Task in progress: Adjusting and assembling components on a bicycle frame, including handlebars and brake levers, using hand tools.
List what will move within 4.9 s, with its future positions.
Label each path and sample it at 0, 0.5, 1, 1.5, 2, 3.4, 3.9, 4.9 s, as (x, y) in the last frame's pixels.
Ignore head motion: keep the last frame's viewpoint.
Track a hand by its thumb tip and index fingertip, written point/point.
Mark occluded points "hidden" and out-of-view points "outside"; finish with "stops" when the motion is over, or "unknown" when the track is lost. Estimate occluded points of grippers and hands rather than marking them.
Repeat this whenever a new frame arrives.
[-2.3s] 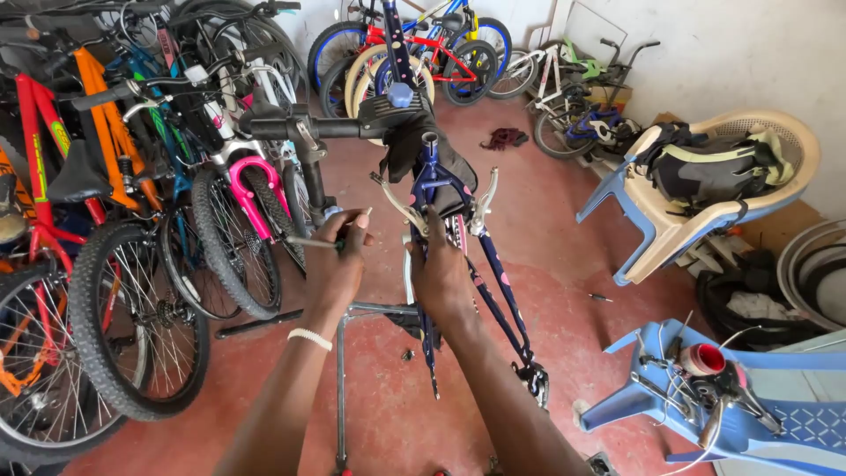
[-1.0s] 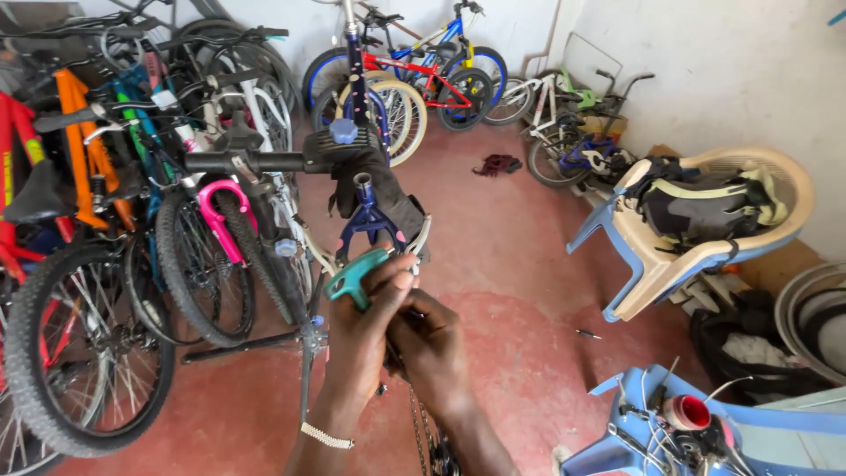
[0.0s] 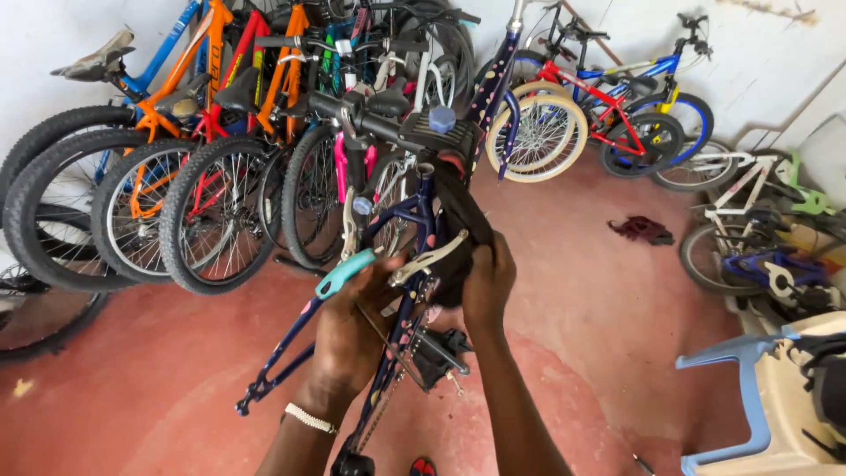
teal T-handle hex key: (349, 276) (362, 290) (372, 297) (364, 304) (397, 323) (390, 298) (387, 287) (373, 189)
black cloth rag: (459, 231) (406, 330) (398, 307) (397, 297) (395, 287) (422, 194) (440, 267) (429, 316)
left hand: (364, 266)/(397, 254) (392, 306)/(410, 272) (382, 298)/(384, 260) (372, 292)/(393, 313) (403, 318)/(366, 268) (402, 300)/(420, 311) (399, 291)/(416, 302) (394, 192)/(389, 227)
right hand: (479, 252)/(472, 233) (424, 336)/(425, 297) (421, 276)/(424, 236) (388, 338)/(387, 310) (412, 297)/(409, 290) (408, 219)/(411, 174) (466, 233)/(453, 223) (435, 235)/(430, 231)

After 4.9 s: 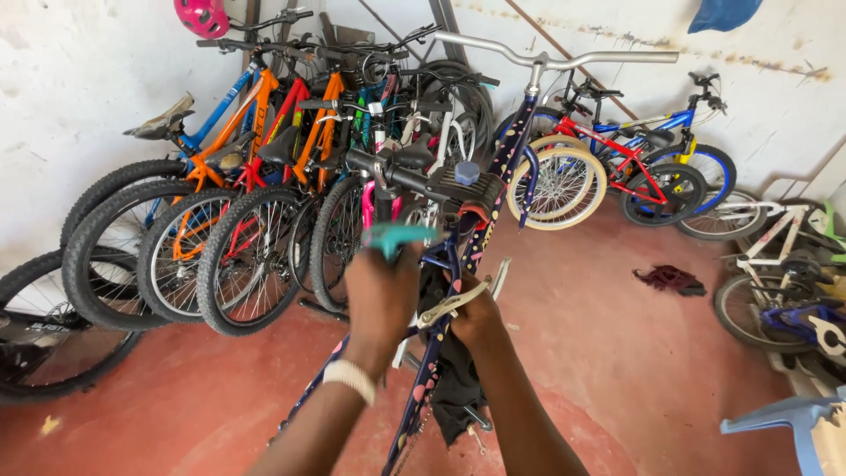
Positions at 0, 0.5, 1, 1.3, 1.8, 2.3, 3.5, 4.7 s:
teal T-handle hex key: (398, 238) (448, 214) (452, 227) (442, 213) (431, 218) (425, 216) stops
black cloth rag: (449, 357) (456, 360) (454, 362) (451, 352) (455, 356) (451, 349) (454, 357) (422, 385)
left hand: (417, 241)/(412, 273) (445, 238)/(434, 233) (448, 240)/(437, 242) (439, 224)/(423, 232) (444, 238)/(421, 242) (438, 230)/(421, 229) (433, 226)/(421, 233) (434, 221)/(424, 225)
right hand: (456, 275)/(452, 271) (466, 265)/(464, 257) (466, 262)/(464, 250) (461, 266)/(461, 253) (454, 269)/(453, 254) (459, 269)/(453, 264) (466, 270)/(463, 251) (420, 331)/(452, 328)

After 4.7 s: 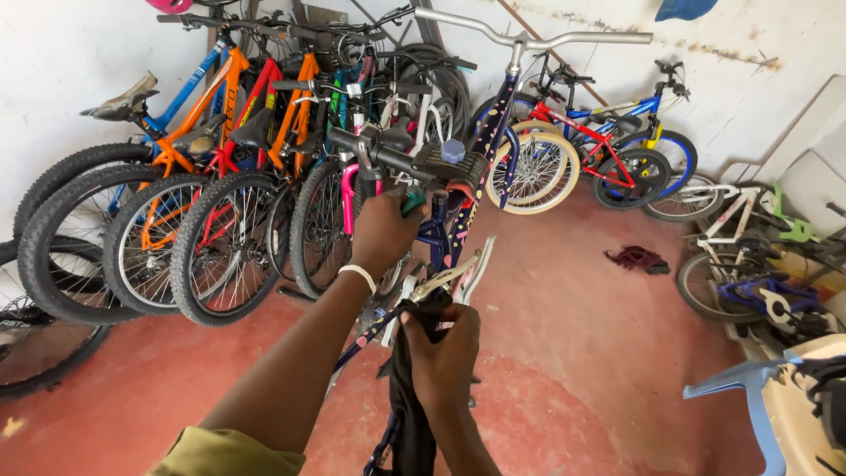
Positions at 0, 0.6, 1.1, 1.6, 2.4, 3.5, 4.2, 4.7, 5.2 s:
teal T-handle hex key: (412, 202) (410, 200) (409, 201) (411, 201) (342, 194) (339, 281) (458, 279) (459, 305) (438, 306)
black cloth rag: (414, 370) (389, 386) (415, 410) (403, 422) (433, 427) (357, 391) (388, 378) (360, 341) (346, 358)
left hand: (418, 211)/(408, 215) (414, 209)/(411, 207) (417, 210)/(409, 213) (416, 213)/(413, 211) (350, 208)/(350, 182) (355, 308)/(375, 278) (358, 377)/(378, 353) (364, 349)/(352, 302) (361, 314)/(369, 313)
right hand: (409, 318)/(440, 314) (391, 370)/(401, 358) (438, 336)/(436, 329) (418, 370)/(422, 371) (456, 346)/(430, 355) (345, 324)/(366, 281) (457, 296)/(445, 295) (447, 314)/(427, 305) (419, 319)/(408, 317)

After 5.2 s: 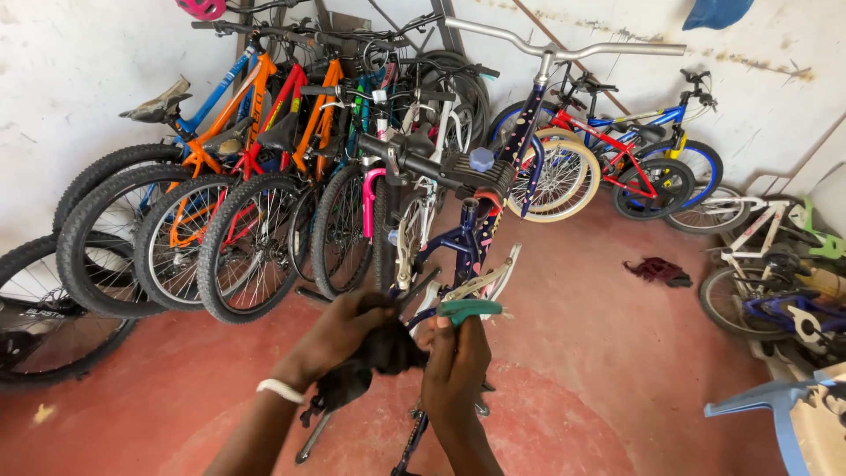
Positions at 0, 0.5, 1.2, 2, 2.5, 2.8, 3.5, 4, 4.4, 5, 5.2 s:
teal T-handle hex key: (465, 311) (454, 312) (447, 305) (441, 306) (438, 306) (440, 305) (436, 295) (482, 318) (484, 387) (484, 387) (527, 386)
black cloth rag: (370, 357) (329, 379) (357, 337) (326, 432) (332, 430) (335, 445) (378, 418) (398, 421) (416, 376) (427, 310) (427, 297)
left hand: (386, 315)/(393, 313) (309, 357)/(333, 359) (356, 329)/(364, 331) (287, 383)/(314, 386) (306, 374)/(333, 369) (331, 418)/(354, 410) (398, 467)/(391, 396) (390, 440)/(415, 413) (428, 405)/(458, 411) (430, 467)/(449, 463) (396, 444)/(412, 440)
right hand: (445, 322)/(434, 320) (431, 324)/(421, 320) (424, 317)/(420, 310) (418, 316)/(415, 313) (418, 312)/(413, 327) (419, 309)/(412, 330) (414, 308)/(413, 308) (463, 322)/(451, 319) (470, 373)/(451, 385) (471, 373)/(449, 384) (515, 370)/(487, 380)

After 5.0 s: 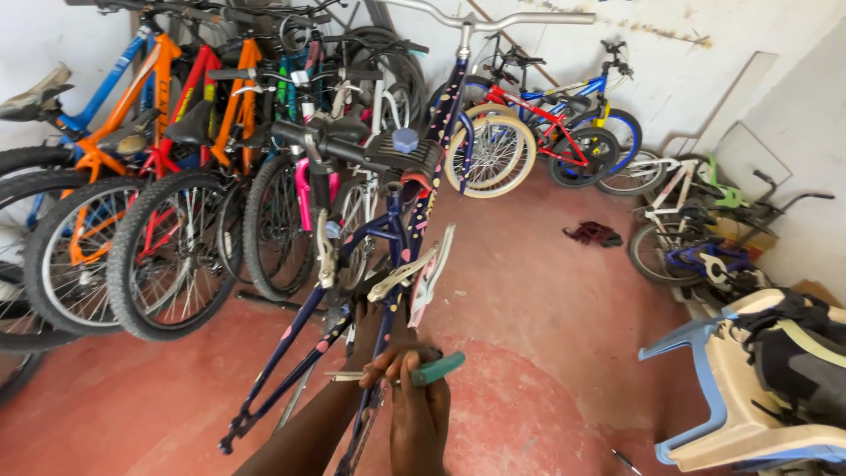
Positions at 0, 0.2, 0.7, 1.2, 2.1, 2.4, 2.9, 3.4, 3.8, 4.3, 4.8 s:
teal T-handle hex key: (430, 372) (471, 364) (513, 334) (535, 331) (502, 234) (475, 192) (479, 196) (475, 208) (470, 188) (468, 188) (478, 181)
black cloth rag: (370, 301) (370, 288) (383, 294) (368, 352) (377, 241) (383, 255) (401, 253) (417, 230) (413, 214) (388, 256) (492, 179)
left hand: (390, 457)/(408, 449) (354, 441)/(370, 434) (327, 345)/(339, 336) (350, 340)/(355, 320) (395, 206)/(383, 161) (397, 191)/(384, 204) (417, 186)/(403, 185) (405, 150)/(404, 178) (426, 188)/(404, 164) (392, 162)/(397, 199) (485, 116)/(484, 143)
right hand: (415, 361)/(394, 375) (457, 350)/(432, 365) (503, 328)/(486, 342) (527, 332)/(518, 347) (494, 238)/(488, 252) (469, 198)/(463, 214) (477, 206)/(480, 224) (477, 217)/(480, 235) (467, 197)/(469, 216) (465, 197)/(465, 214) (477, 191)/(456, 193)

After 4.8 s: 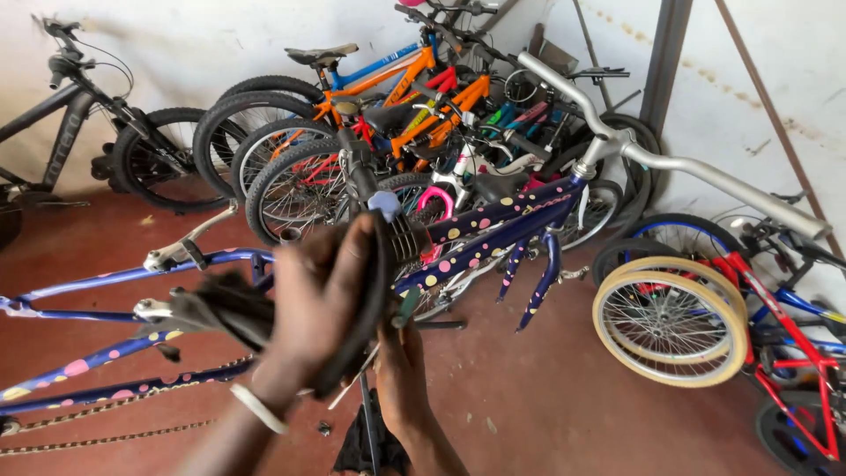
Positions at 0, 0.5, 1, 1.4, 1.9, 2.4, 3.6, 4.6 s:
teal T-handle hex key: (403, 312) (558, 274) (486, 229) (501, 231) (530, 188) (491, 213) (223, 147) (228, 226)
black cloth rag: (297, 311) (506, 287) (476, 239) (462, 276) (461, 215) (450, 222) (410, 260) (410, 260)
left hand: (369, 229)/(376, 266) (407, 336)/(404, 325) (387, 290)/(378, 233) (444, 230)/(445, 239) (454, 195)/(441, 179) (451, 276)/(470, 235) (263, 239)/(264, 225) (251, 256)/(188, 220)
right hand: (379, 320)/(363, 302) (538, 262)/(527, 260) (475, 248)/(482, 244) (471, 236)/(463, 234) (510, 188)/(505, 189) (464, 217)/(474, 234) (223, 158)/(207, 149) (236, 263)/(262, 225)

